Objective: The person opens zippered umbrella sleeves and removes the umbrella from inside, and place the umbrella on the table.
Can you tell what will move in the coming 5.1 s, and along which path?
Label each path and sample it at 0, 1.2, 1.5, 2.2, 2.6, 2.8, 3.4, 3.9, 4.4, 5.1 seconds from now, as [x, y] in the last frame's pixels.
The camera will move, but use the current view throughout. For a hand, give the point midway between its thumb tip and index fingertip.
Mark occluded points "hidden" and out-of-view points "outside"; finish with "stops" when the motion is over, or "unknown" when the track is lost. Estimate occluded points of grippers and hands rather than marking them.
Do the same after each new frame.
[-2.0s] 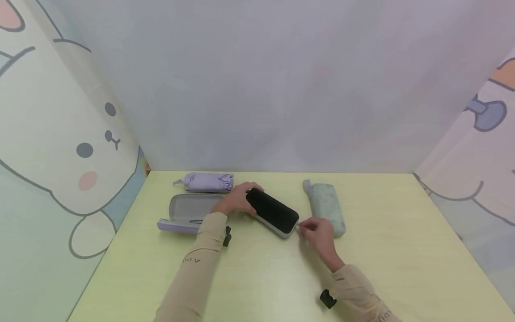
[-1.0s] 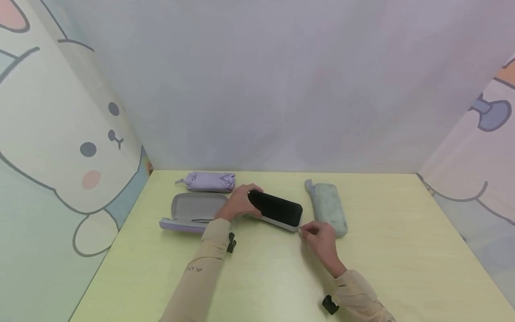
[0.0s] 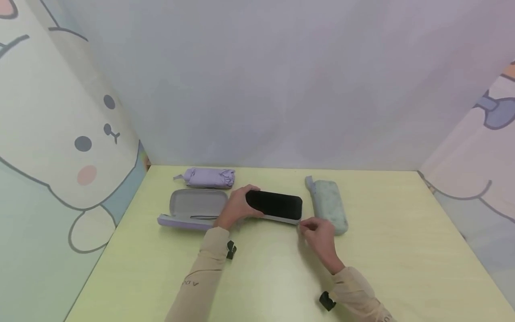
right hand: [302, 229] [296, 229] [296, 229] [293, 228] [289, 227] [288, 227] [281, 226] [275, 225] [267, 226] [265, 226]

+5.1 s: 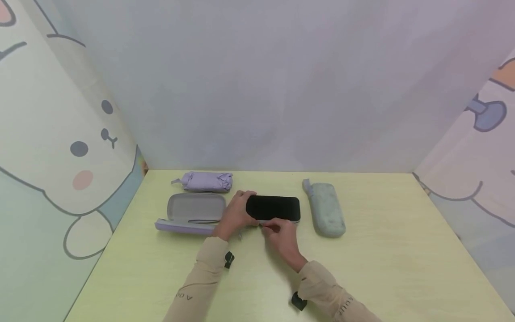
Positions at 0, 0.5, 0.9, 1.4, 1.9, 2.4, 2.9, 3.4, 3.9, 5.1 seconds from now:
black zippered umbrella case: [272, 209] [273, 210] [272, 211] [274, 213] [274, 214] [274, 214] [275, 217] [274, 219] [274, 222] [273, 226]
left hand: [257, 211] [256, 212] [258, 211] [257, 214] [257, 216] [257, 215] [257, 217] [257, 223] [252, 231] [253, 241]
right hand: [263, 230] [271, 230] [286, 214] [300, 196] [284, 201] [279, 202] [277, 203] [279, 203] [286, 212] [287, 212]

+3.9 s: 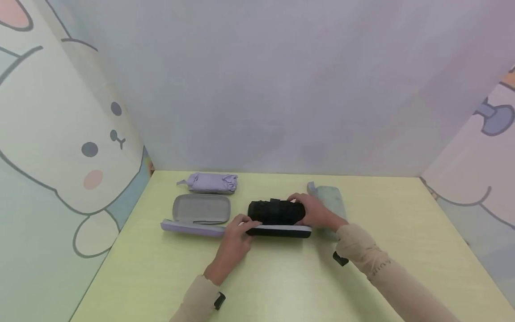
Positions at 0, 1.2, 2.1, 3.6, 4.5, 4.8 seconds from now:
black folded umbrella: [277, 212] [277, 213] [280, 204] [269, 185] stops
left hand: [257, 233] [257, 243] [254, 242] [251, 241] [259, 237] [275, 231]
right hand: [291, 215] [292, 215] [299, 206] [283, 183] [293, 173] [309, 167]

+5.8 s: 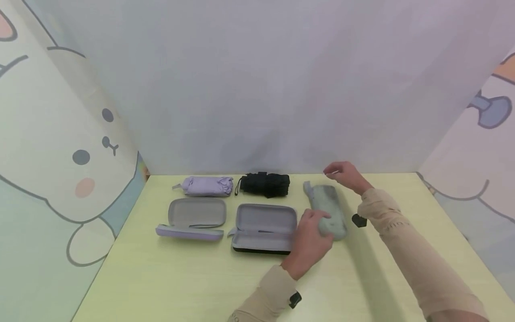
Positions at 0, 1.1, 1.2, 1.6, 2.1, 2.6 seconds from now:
left hand: [333, 228] [346, 229] [345, 231] [343, 234] stops
right hand: [328, 175] [314, 185] [314, 185] [315, 189] [314, 190] [318, 187]

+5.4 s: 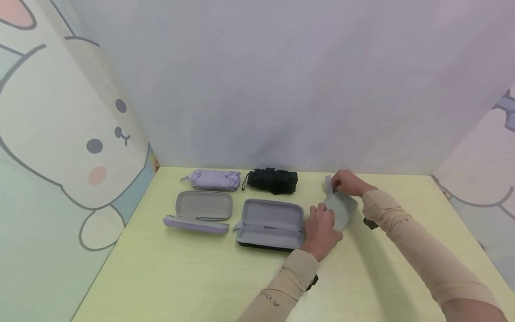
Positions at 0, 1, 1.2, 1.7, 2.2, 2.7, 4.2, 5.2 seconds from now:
right hand: [339, 191] [340, 190] [341, 190] [350, 192] [352, 194] [353, 195] [364, 203] [370, 212]

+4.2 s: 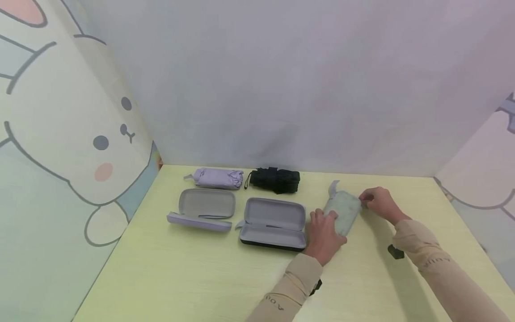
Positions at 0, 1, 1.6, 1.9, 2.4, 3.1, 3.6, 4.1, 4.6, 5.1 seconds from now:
right hand: [366, 203] [371, 212] [371, 215] [370, 215] [370, 218] [364, 224] [361, 229] [359, 233] stops

